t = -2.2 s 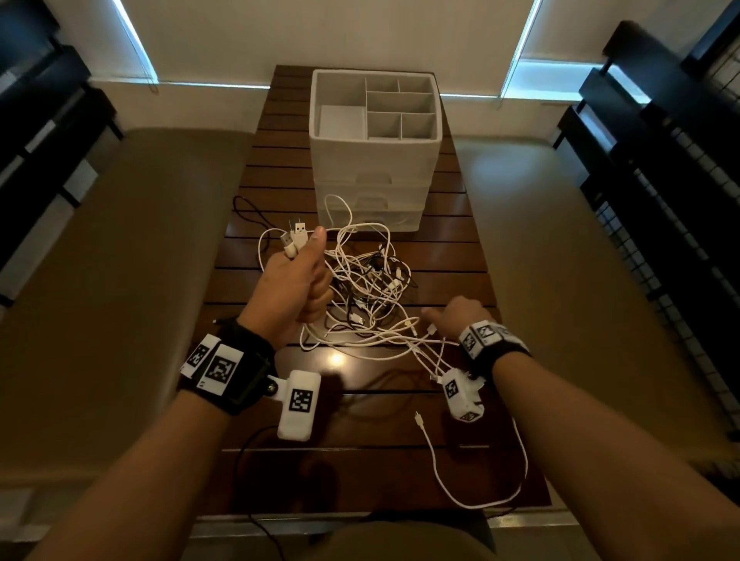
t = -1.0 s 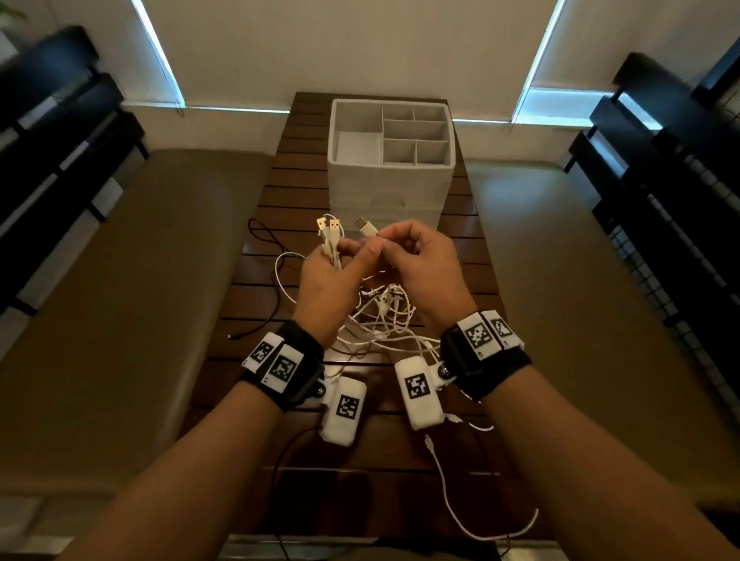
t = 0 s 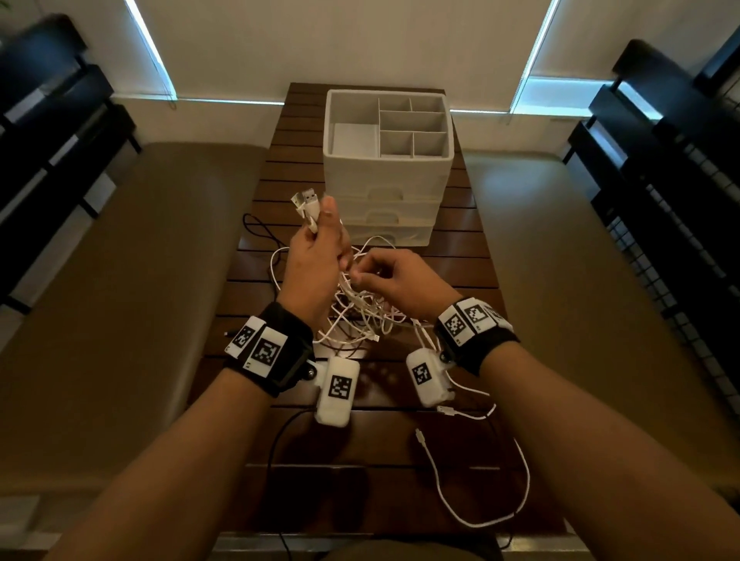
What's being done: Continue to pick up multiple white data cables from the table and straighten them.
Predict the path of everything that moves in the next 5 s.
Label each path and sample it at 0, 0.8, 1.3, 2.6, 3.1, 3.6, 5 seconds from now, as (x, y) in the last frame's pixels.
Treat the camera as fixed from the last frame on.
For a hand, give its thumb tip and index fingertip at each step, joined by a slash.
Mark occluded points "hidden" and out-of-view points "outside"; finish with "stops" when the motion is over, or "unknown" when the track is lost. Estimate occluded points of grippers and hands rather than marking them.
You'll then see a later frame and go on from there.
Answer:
bundle of white data cables: (347, 324) (353, 343) (354, 346) (348, 361) (344, 362) (351, 368) (358, 281)
left hand: (329, 198)/(337, 248) (337, 240)/(319, 273) (350, 244)/(343, 278) (315, 267)/(309, 300) (325, 271)/(318, 303) (333, 278)/(330, 301) (289, 167)/(285, 233)
right hand: (354, 277)/(358, 281) (380, 180)/(375, 187) (394, 188)/(395, 207) (376, 191)/(404, 161) (465, 275)/(471, 284) (441, 300)/(458, 302) (384, 281)/(391, 294)

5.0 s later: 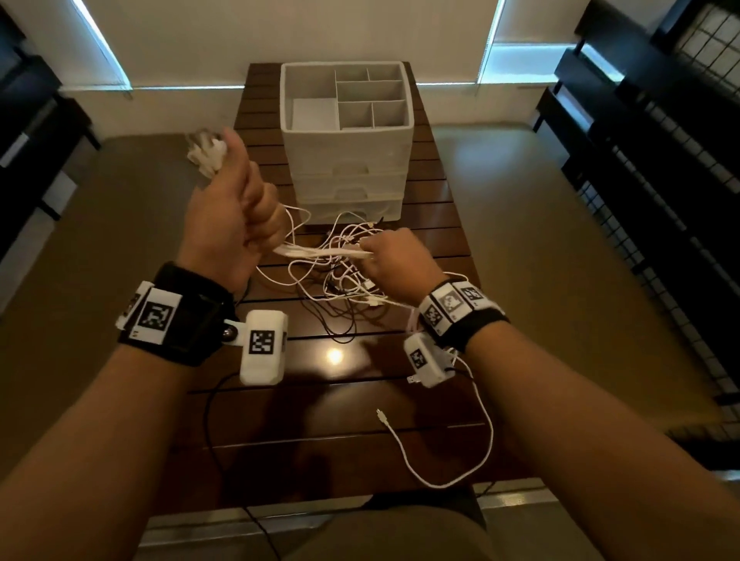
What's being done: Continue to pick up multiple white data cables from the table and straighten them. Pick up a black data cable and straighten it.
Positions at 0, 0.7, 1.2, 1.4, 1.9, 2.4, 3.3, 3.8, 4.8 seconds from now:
bundle of white data cables: (321, 252) (346, 310) (335, 307) (321, 295) (309, 287) (314, 291) (326, 273) (326, 272) (332, 342)
left hand: (233, 136)/(237, 205) (330, 217)/(326, 244) (293, 227)/(286, 216) (295, 192)/(317, 213) (229, 201)/(215, 243) (197, 185)/(190, 231) (345, 255)/(337, 277) (317, 279)/(308, 300) (253, 229)/(246, 273)
right hand: (351, 253)/(359, 266) (341, 198)/(326, 182) (283, 218)/(272, 201) (276, 197)/(275, 182) (373, 285)/(382, 293) (398, 312)/(421, 317) (354, 251)/(362, 258) (440, 266)/(456, 263) (406, 344)/(406, 315)

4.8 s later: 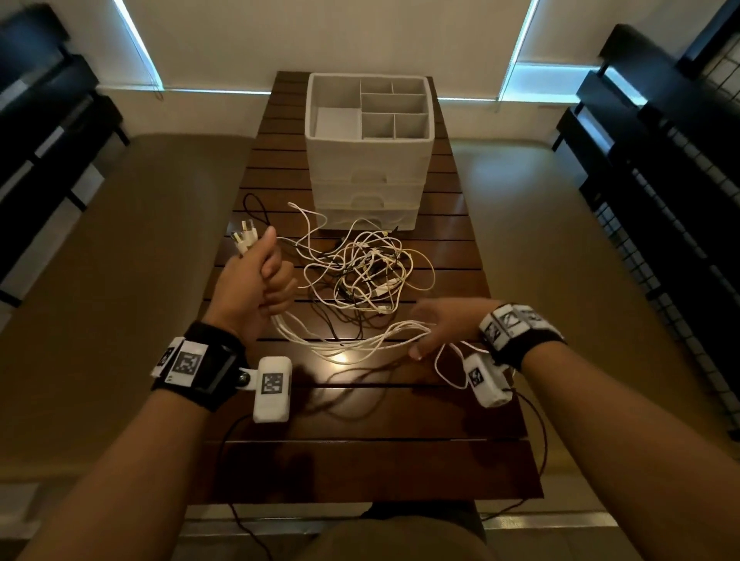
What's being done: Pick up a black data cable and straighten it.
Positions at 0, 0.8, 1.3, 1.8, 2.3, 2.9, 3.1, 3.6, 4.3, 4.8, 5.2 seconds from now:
bundle of white data cables: (341, 345) (365, 351) (352, 341) (327, 273) (331, 271) (320, 281) (324, 261) (332, 291) (333, 314) (327, 342) (325, 330)
single white data cable: hidden (365, 184) (345, 190) (325, 226) (320, 220) (304, 212) (302, 202) (316, 238) (333, 256) (389, 248) (366, 181)
left hand: (273, 230)/(264, 272) (316, 253)/(334, 283) (314, 228)/(340, 247) (298, 167)/(319, 181) (284, 147)/(301, 169) (253, 160)/(267, 182) (250, 125)/(268, 151) (303, 181)/(323, 204) (317, 212)/(335, 221) (261, 254)/(257, 269) (256, 234)/(260, 247)
right hand: (414, 353)/(415, 324) (383, 150)/(379, 166) (339, 200)/(343, 211) (357, 282)/(369, 292) (389, 257)/(386, 261) (378, 301)/(391, 304) (400, 283)/(404, 280) (371, 285)/(390, 301) (328, 281)/(318, 280) (425, 227)/(409, 217) (384, 185)/(387, 150)

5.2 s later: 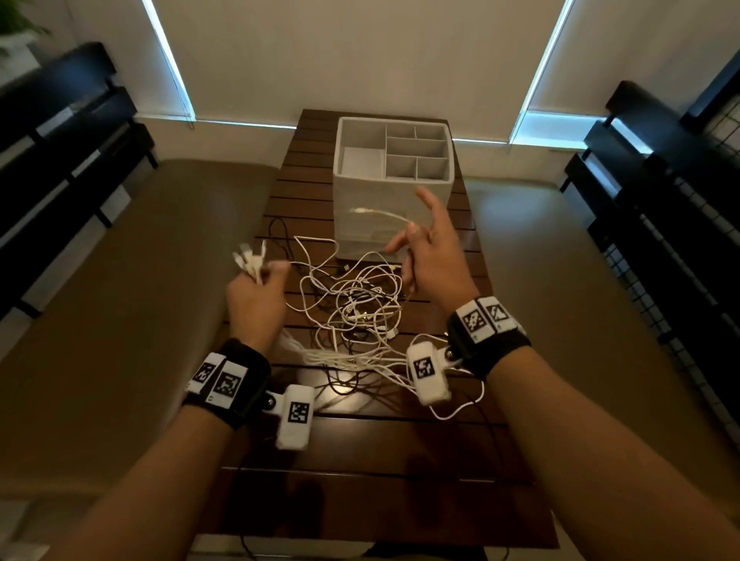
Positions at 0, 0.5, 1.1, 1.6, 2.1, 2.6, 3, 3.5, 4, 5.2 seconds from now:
bundle of white data cables: (345, 360) (347, 336) (337, 294) (358, 360) (351, 345) (349, 348) (355, 359) (347, 367) (353, 345) (353, 360)
single white data cable: (393, 220) (351, 265) (354, 270) (393, 230) (327, 256) (370, 243) (361, 182) (344, 187) (362, 247) (364, 178)
left hand: (285, 264)/(288, 276) (344, 212)/(361, 240) (266, 182)/(279, 232) (340, 242)/(347, 272) (340, 226)/(340, 247) (314, 225)/(321, 259) (331, 263)/(332, 269) (289, 266)/(301, 293) (361, 251)/(355, 271) (312, 264)/(315, 290)
right hand: (411, 225)/(414, 193) (356, 273)/(357, 271) (384, 283)/(387, 290) (391, 179)/(386, 183) (357, 234)/(352, 230) (414, 232)/(403, 241) (380, 150)/(371, 139) (391, 125)/(380, 103) (364, 237)/(360, 245) (418, 154)/(409, 168)

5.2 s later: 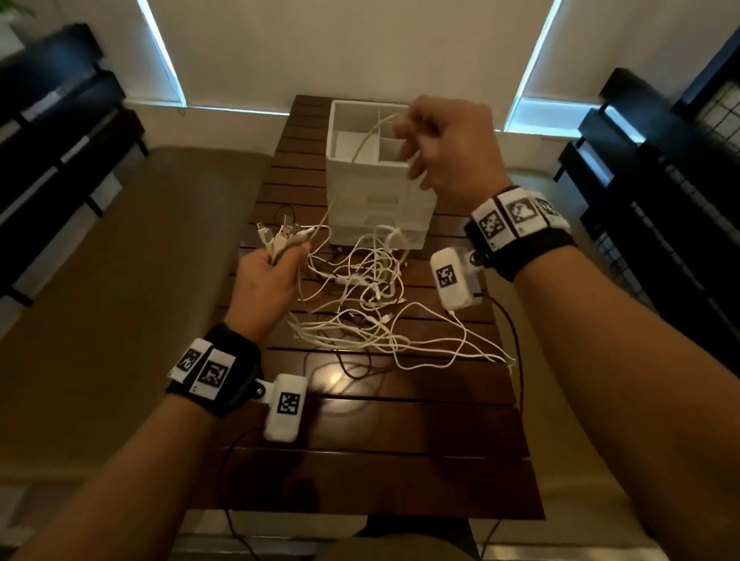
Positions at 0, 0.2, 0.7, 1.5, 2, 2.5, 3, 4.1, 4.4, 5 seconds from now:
bundle of white data cables: (347, 338) (349, 343) (347, 340) (350, 345) (322, 307) (344, 306) (336, 327) (338, 352) (331, 359) (340, 336)
single white data cable: (356, 156) (356, 155) (380, 142) (420, 279) hidden hidden hidden hidden hidden hidden
left hand: (305, 244)/(309, 269) (307, 248)/(305, 272) (317, 250)/(317, 267) (300, 237)/(307, 274) (293, 214)/(287, 258) (280, 227)/(285, 265) (258, 223)/(265, 263) (276, 259)/(268, 306) (275, 264)/(267, 309) (288, 230)/(279, 280)
right hand: (410, 133)/(401, 147) (402, 143)/(393, 159) (416, 122)/(410, 136) (462, 256)/(464, 254) (335, 326)/(357, 324) (407, 297)/(427, 293) (397, 342)/(399, 339) (402, 321)/(399, 309) (443, 311)/(449, 295) (339, 312)/(337, 270)

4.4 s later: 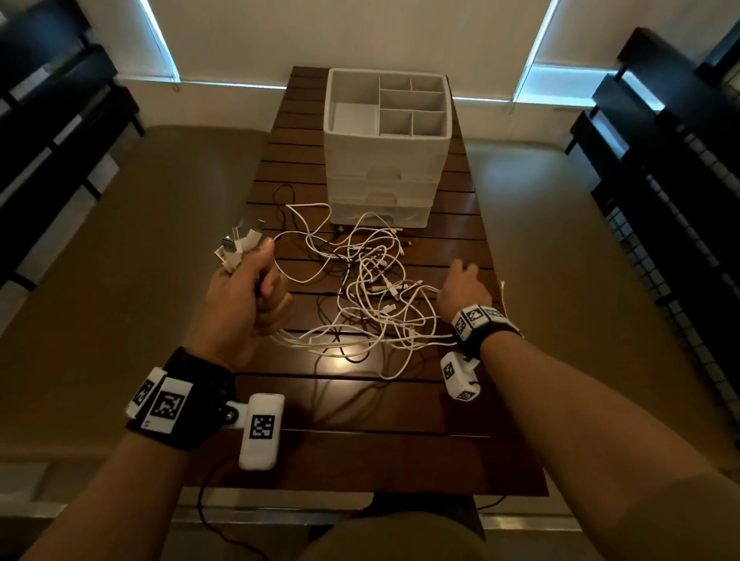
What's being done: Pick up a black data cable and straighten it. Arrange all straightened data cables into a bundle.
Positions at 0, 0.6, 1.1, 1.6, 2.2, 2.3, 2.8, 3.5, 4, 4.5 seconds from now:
bundle of white data cables: (330, 341) (337, 318) (322, 266) (342, 255) (358, 221) (360, 215) (338, 177) (359, 205) (360, 197) (383, 206)
left hand: (269, 244)/(261, 291) (280, 207)/(272, 260) (224, 187)/(206, 241) (353, 227)/(353, 251) (368, 238)/(356, 249) (357, 223)/(357, 238) (311, 185)/(321, 203) (332, 212)/(337, 221) (330, 205)/(333, 219) (338, 226)/(335, 244)
right hand: (447, 290)/(453, 275) (336, 293)/(334, 249) (396, 247)/(410, 260) (372, 236)/(389, 257) (368, 237)/(371, 237) (370, 232)/(373, 235) (393, 224)/(412, 246) (430, 261)/(460, 283) (457, 241)/(482, 262) (521, 226)/(543, 247)

